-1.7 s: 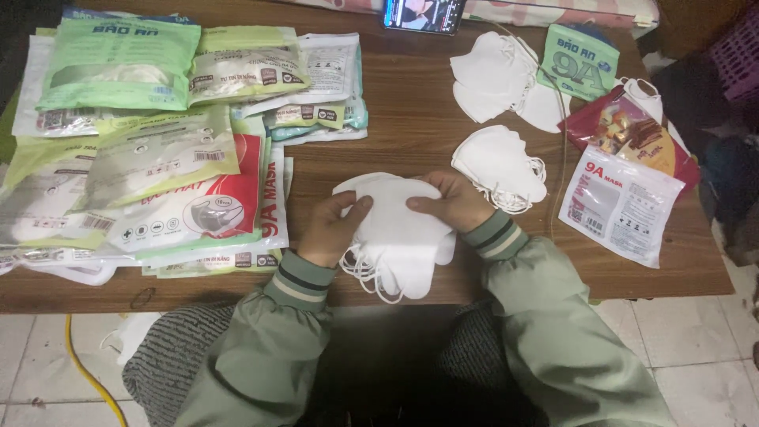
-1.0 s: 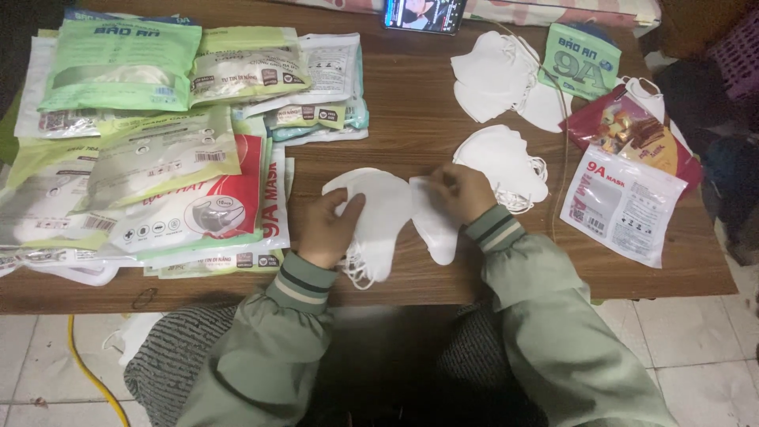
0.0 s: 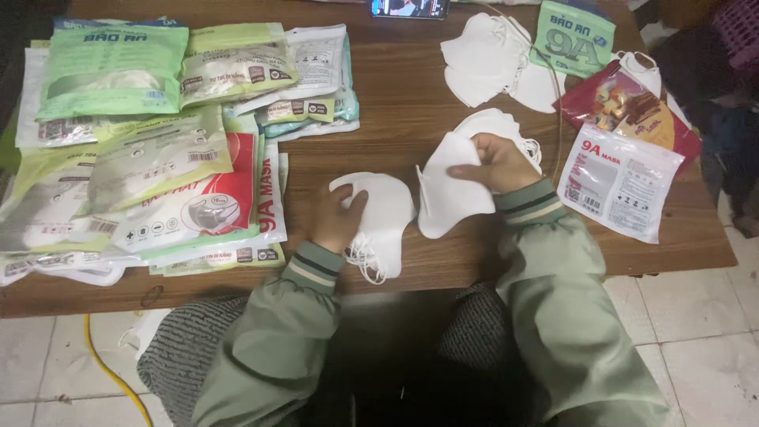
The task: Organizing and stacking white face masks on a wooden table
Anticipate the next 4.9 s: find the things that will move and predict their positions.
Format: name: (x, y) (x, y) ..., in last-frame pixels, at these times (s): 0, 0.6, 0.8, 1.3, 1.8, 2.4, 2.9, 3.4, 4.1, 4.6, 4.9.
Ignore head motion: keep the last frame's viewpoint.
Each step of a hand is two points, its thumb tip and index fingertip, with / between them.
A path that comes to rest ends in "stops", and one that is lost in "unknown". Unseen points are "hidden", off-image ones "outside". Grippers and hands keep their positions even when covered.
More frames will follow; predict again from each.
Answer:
stack of white face masks: (377, 219) (378, 246) (378, 246) (330, 201) (297, 182) (363, 205) (345, 195) (365, 209) (365, 217) (342, 196) (347, 197)
white face mask: (452, 186) (402, 234) (395, 241) hidden hidden hidden hidden hidden hidden hidden hidden
white face mask: hidden (336, 187) (336, 187) (336, 187) (363, 171) (406, 157) (413, 108) (352, 135) (347, 148) hidden hidden
white face mask: hidden hidden hidden hidden hidden hidden (401, 158) (401, 158) (401, 158) (403, 190) (405, 196)
left hand: (364, 187)/(349, 184) (368, 201)/(374, 193) (368, 202)/(377, 201) (302, 211)/(310, 213) (260, 185)/(262, 161) (344, 180)/(341, 166) (322, 175)/(326, 171) (340, 176)/(348, 169) (335, 178)/(354, 188) (321, 179)/(311, 153) (326, 178)/(337, 165)
right hand: (452, 172)/(459, 160) (399, 207)/(401, 199) (386, 213)/(388, 205) (393, 184)/(403, 174) (371, 211)/(385, 171) (412, 184)/(424, 148) (455, 140)/(456, 134) (390, 178)/(393, 176) (383, 182)/(387, 177) (410, 171)/(418, 153) (412, 184)/(425, 156)

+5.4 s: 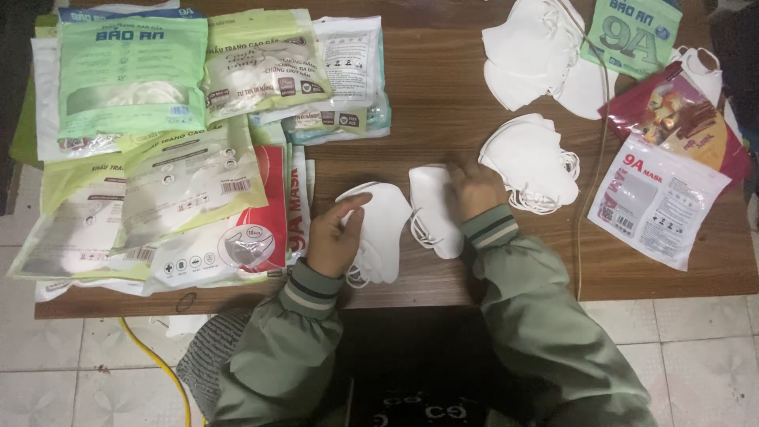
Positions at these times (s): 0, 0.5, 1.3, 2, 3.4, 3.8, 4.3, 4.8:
stack of white face masks: (375, 229) (371, 229) (378, 235) (379, 235) (375, 233) (377, 233) (376, 246) (373, 238)
white face mask: (435, 210) (445, 227) hidden hidden hidden hidden hidden hidden
white face mask: hidden hidden (430, 209) (432, 208) (453, 200) (449, 230) (406, 243) (412, 223)
left hand: (360, 211)/(369, 198) (368, 208)/(366, 197) (358, 206)/(362, 202) (355, 205)/(361, 204) (350, 204)/(359, 205) (356, 206)/(359, 205) (367, 206)/(384, 213) (354, 202)/(367, 205)
right hand: (448, 187)/(449, 167) (450, 189)/(456, 177) (441, 187)/(452, 164) (434, 193)/(453, 155) (472, 164)/(480, 162) (467, 174)/(471, 168) (417, 192)/(418, 191) (446, 171)/(446, 167)

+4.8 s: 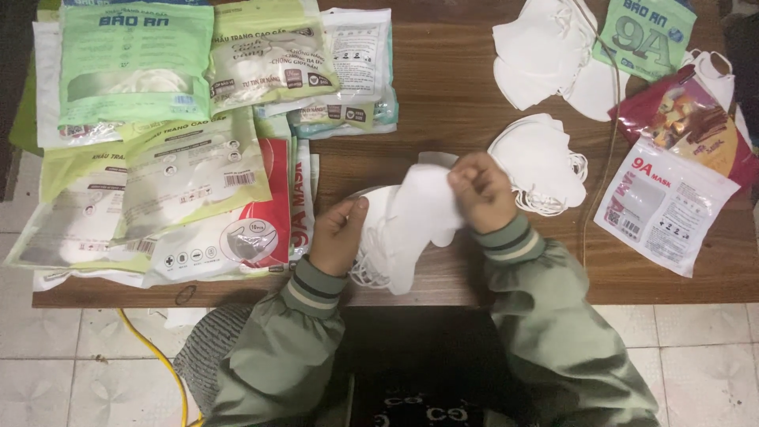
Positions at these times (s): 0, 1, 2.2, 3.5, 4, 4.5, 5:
stack of white face masks: (377, 235) (388, 233) (394, 235) (395, 228) (393, 227) (389, 226) (391, 242)
white face mask: (417, 221) (393, 233) hidden hidden hidden hidden hidden
white face mask: (441, 196) (443, 195) (406, 220) (400, 227) hidden hidden hidden
white face mask: (535, 158) (535, 158) (535, 158) (530, 149) (515, 151) (459, 167) (392, 236)
left hand: (360, 198)/(372, 201) (368, 206)/(368, 202) (364, 199)/(366, 194) (365, 202)/(366, 198) (365, 202)/(366, 196) (361, 202)/(361, 198) (375, 219)/(377, 213)
right hand: (453, 169)/(454, 165) (451, 182)/(468, 160) (422, 206)/(432, 180) (507, 177)/(526, 148) (544, 143)/(548, 133) (491, 165)/(489, 156) (398, 228)/(395, 195)

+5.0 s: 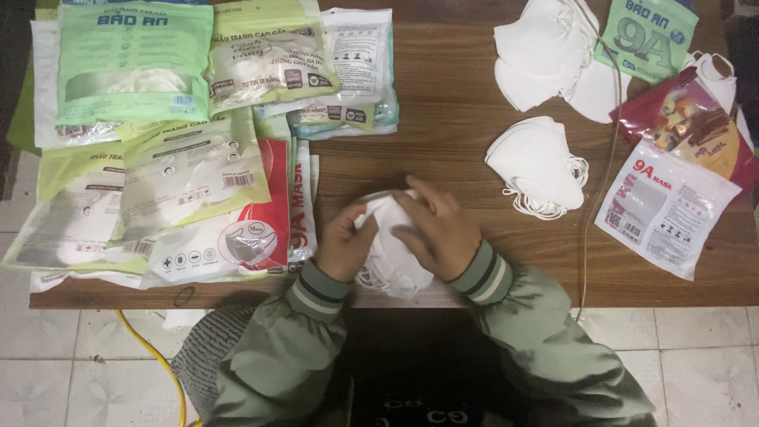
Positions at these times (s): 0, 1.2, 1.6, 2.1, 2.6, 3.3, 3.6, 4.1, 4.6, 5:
stack of white face masks: (391, 243) (402, 243) (406, 246) (403, 245) (405, 245) (396, 230) (395, 226) (390, 234) (394, 223) (403, 235)
white face mask: (393, 237) (405, 246) (408, 248) hidden hidden hidden hidden hidden hidden hidden
white face mask: (533, 160) (533, 160) (533, 160) (533, 160) (533, 160) (533, 148) (526, 152) (439, 197) (406, 203) (411, 227)
left hand: (375, 220)/(377, 214) (376, 214)/(380, 209) (376, 208)/(388, 210) (382, 216)/(382, 208) (398, 227)/(406, 219) (383, 217)/(388, 206) (385, 215)/(386, 201) (391, 213)/(383, 198) (401, 219)/(399, 206) (383, 216)/(391, 212)
right hand: (398, 229)/(395, 196) (417, 215)/(423, 205) (415, 211)/(420, 204) (405, 224)/(422, 181) (406, 224)/(413, 196) (502, 172)/(511, 149) (544, 146)/(543, 135) (467, 172)/(464, 170) (385, 239)/(382, 215) (421, 207)/(432, 173)

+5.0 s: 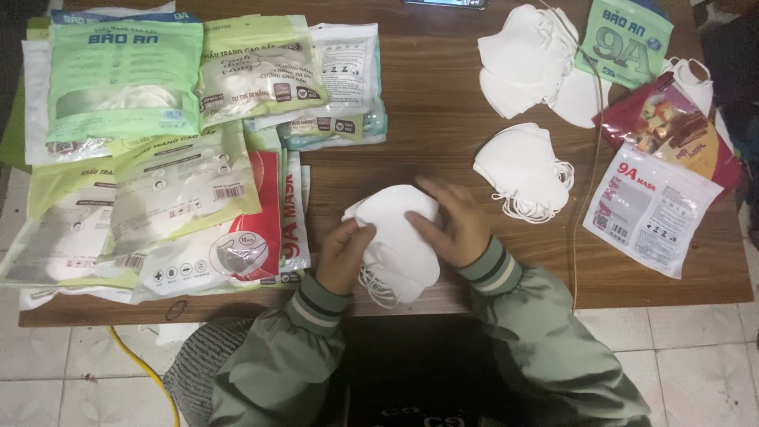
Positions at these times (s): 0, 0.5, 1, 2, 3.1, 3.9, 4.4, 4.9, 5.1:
stack of white face masks: (394, 243) (392, 239) (388, 234) (390, 237) (380, 220) stops
left hand: (374, 224)/(382, 221) (369, 214)/(379, 217) (354, 212)/(360, 210) (330, 218)/(358, 214) (366, 217)/(360, 194) (363, 209)/(376, 197) stops
right hand: (410, 215)/(420, 182) (419, 205)/(424, 192) (432, 197)/(427, 180) (404, 229)/(402, 225) (430, 219)/(420, 179) (427, 214)/(419, 198) (420, 218)/(422, 172) (422, 217)/(417, 198) (426, 216)/(417, 198)

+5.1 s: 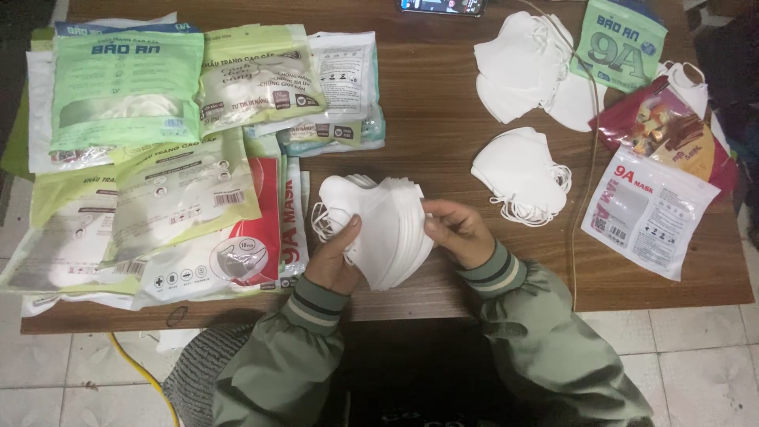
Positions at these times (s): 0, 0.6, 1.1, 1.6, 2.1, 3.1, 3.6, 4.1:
right hand: (425, 221)/(416, 204) (421, 222)/(418, 202) (420, 221)/(416, 193) (418, 230)/(415, 201) (418, 230)/(414, 204) (417, 233)/(414, 201) (416, 239)/(414, 206) (412, 232)/(413, 193)

